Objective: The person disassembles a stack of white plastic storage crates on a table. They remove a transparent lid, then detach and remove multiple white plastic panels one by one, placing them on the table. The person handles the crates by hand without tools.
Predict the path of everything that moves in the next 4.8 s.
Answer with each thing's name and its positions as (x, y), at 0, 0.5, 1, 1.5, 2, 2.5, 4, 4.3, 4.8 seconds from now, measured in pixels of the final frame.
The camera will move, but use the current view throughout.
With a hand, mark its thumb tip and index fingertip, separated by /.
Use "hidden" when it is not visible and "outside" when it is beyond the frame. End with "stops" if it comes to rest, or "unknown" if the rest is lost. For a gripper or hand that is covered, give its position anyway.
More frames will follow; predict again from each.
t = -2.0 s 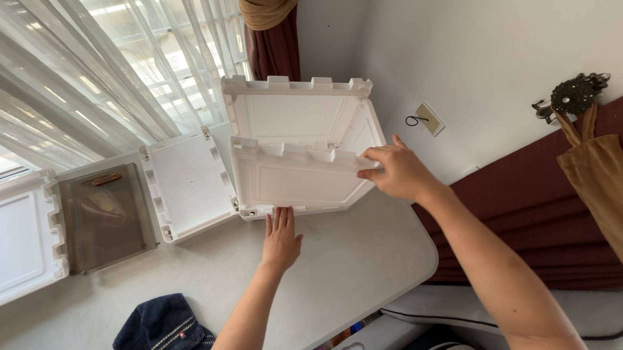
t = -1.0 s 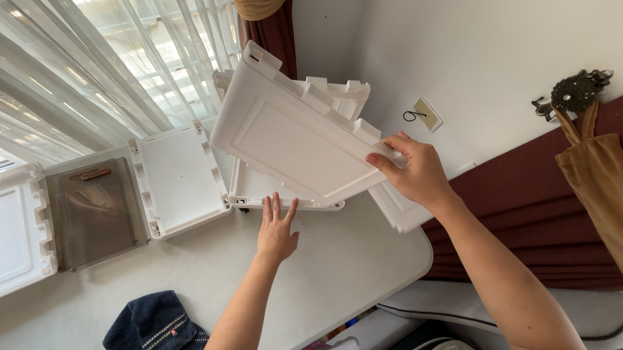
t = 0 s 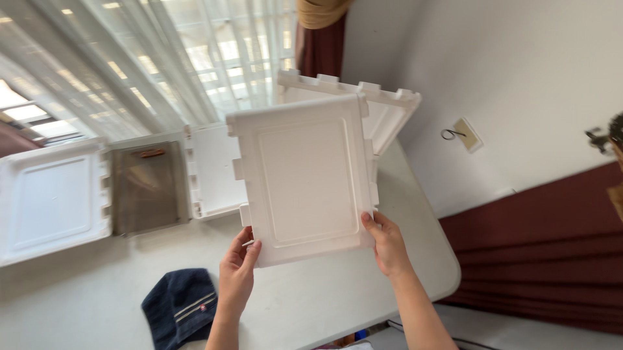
white plastic side panel: (306, 180) (256, 203) (198, 220) (140, 234) (145, 301) (175, 245) (43, 273) (58, 227) (68, 206)
left hand: (257, 244)/(252, 225) (217, 262)/(209, 248) (157, 283)/(153, 269) (34, 314)/(56, 295) (34, 320)/(75, 299) (86, 307)/(111, 288) outside/(6, 326) outside outside
right hand: (365, 214)/(356, 212) (320, 238)/(311, 226) (260, 258)/(260, 238) (238, 247)/(237, 241) (223, 256)/(219, 258) (246, 223)/(258, 187) (163, 279)/(163, 274) (158, 245)/(162, 239) (153, 221)/(159, 216)

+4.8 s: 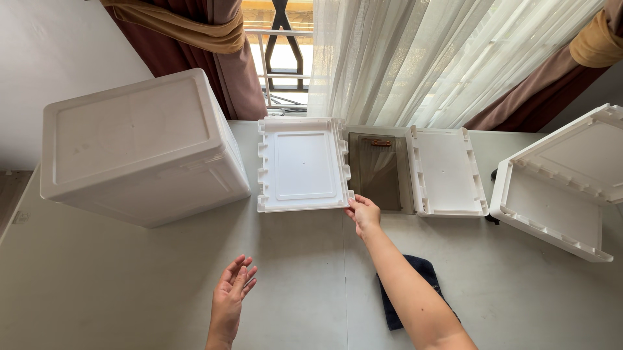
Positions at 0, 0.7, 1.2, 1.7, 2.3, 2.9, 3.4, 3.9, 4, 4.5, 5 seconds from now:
white plastic side panel: (305, 165) (287, 166) stops
white plastic side panel: (579, 154) (579, 154) (579, 154) (579, 154) (579, 154) (579, 154) (579, 154) (579, 154) (589, 161) (575, 162) (609, 175)
white wheeled crate base: (550, 211) (550, 211) (550, 211) (550, 211) (550, 211) (550, 211) (550, 211) (550, 211) (550, 211) (570, 214) (587, 215)
left hand: (242, 268)/(244, 256) (272, 251)/(277, 243) (343, 243)/(345, 237) (383, 244)/(384, 240) (385, 245)/(385, 240) (383, 246)/(385, 241) (434, 229)/(433, 225) (503, 211)/(497, 206) (516, 206)/(510, 201) (558, 199)/(549, 195) (557, 209)/(549, 205)
right hand: (351, 198)/(352, 196) (399, 248)/(395, 244) (473, 261)/(467, 256) (522, 265)/(515, 260) (518, 257)/(511, 252) (541, 256)/(535, 250) (614, 246)/(603, 240) outside outside outside outside

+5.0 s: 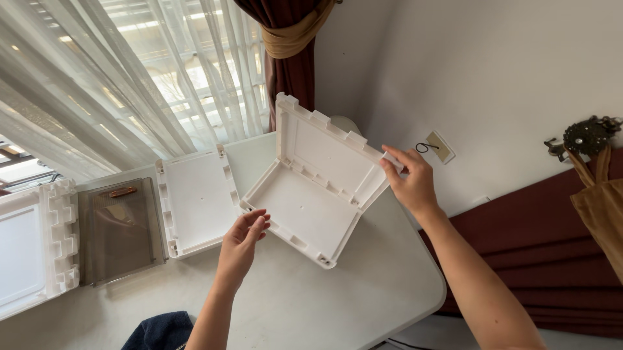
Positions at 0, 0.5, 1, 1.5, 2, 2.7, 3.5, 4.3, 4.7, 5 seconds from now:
white plastic side panel: (329, 156) (333, 158) (334, 162) (335, 157) (324, 141) (339, 148) (259, 208) (152, 268) (130, 267) (125, 264)
white wheeled crate base: (301, 209) (296, 208) (295, 206) (295, 206) (295, 207) (296, 213) (292, 219) stops
left hand: (260, 219)/(265, 212) (290, 243)/(286, 230) (320, 255)/(307, 226) (322, 254)/(310, 224) (322, 255)/(310, 225) (313, 245)/(303, 226) (104, 312)/(119, 293) outside/(48, 336) (120, 341)/(116, 313) (139, 330)/(121, 312)
right hand: (381, 160)/(383, 147) (364, 198)/(373, 186) (347, 215)/(352, 212) (357, 219)/(354, 214) (352, 202)/(347, 197) (359, 195)/(364, 184) (309, 248)/(306, 244) (214, 307)/(218, 300) (180, 320)/(182, 314) (164, 328)/(171, 312)

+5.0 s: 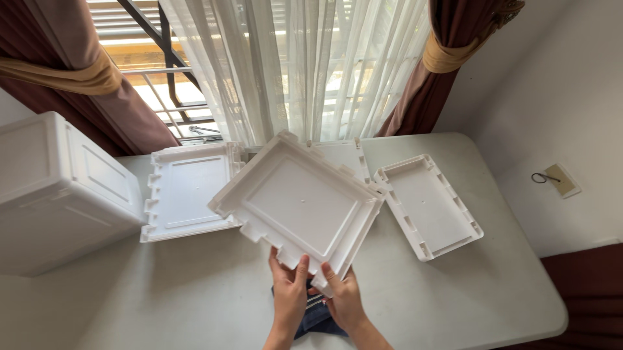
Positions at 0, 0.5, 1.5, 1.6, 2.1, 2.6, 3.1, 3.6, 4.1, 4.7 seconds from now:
white plastic side panel: (302, 204) (296, 211) (238, 210) (232, 204) (219, 187) (224, 185) (208, 185) (199, 190) stops
left hand: (306, 260)/(281, 245) (290, 255)/(271, 237) (221, 273)/(199, 248) (217, 272)/(195, 245) (191, 282)/(176, 248) (176, 294)/(163, 259) (175, 294)/(166, 261) (176, 301)/(166, 264) (213, 293)/(205, 259) (278, 282)/(264, 249)
right hand: (326, 264)/(323, 255) (361, 236)/(351, 231) (294, 234)/(295, 226) (287, 230)/(288, 223) (261, 211)/(266, 203) (261, 206)/(273, 196) (251, 221)/(257, 206) (238, 249)/(245, 226) (311, 255)/(313, 235) (377, 259)/(377, 242)

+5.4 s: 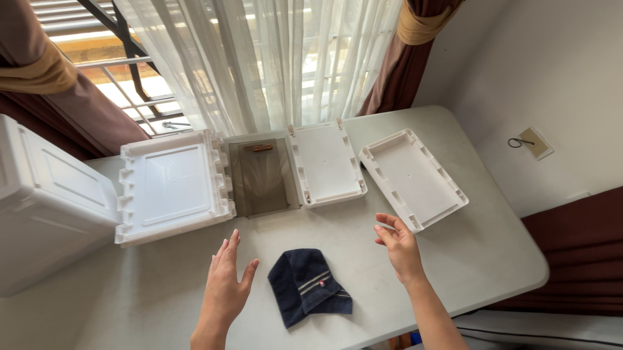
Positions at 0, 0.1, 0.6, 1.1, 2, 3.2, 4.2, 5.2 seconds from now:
white wheeled crate base: (413, 180) (413, 180) (413, 180) (413, 180) (414, 181) (397, 145) stops
left hand: (256, 263)/(233, 232) (250, 263)/(227, 232) (243, 262)/(229, 234) (284, 254)/(276, 236) (349, 236)/(340, 221) (327, 255)/(314, 243) (267, 273)/(260, 258) (258, 279)/(248, 264)
right hand: (378, 227)/(377, 218) (373, 228)/(372, 219) (357, 236)/(355, 228) (390, 229)/(386, 222) (423, 220)/(416, 233) (394, 184)/(385, 193) (382, 232)/(378, 230) (355, 210)/(349, 210)

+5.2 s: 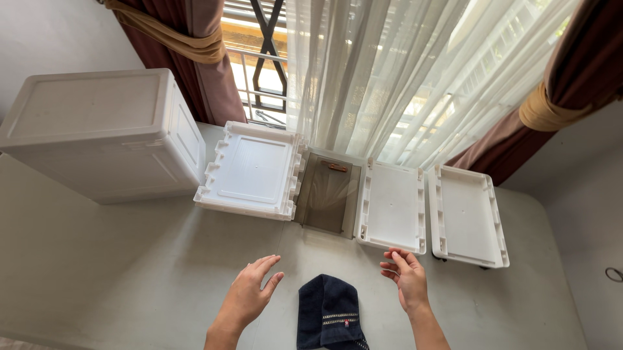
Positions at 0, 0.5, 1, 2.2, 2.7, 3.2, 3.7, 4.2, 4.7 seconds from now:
assembled white storage crate: (105, 134) (105, 134) (105, 134) (118, 136) (88, 163) (67, 195) (71, 196) (76, 218) (117, 254)
left hand: (282, 274)/(278, 257) (251, 263)/(250, 246) (159, 245)/(146, 219) (67, 164)/(38, 147) (26, 206)/outside outside outside outside (31, 300)/(22, 297)
right hand: (397, 254)/(391, 251) (370, 236)/(364, 233) (293, 215)/(288, 215) (196, 140)/(211, 121) (185, 161)/(189, 147) (184, 195)/(179, 186) (182, 206)/(181, 192) (200, 217)/(201, 205) (246, 247)/(233, 242)

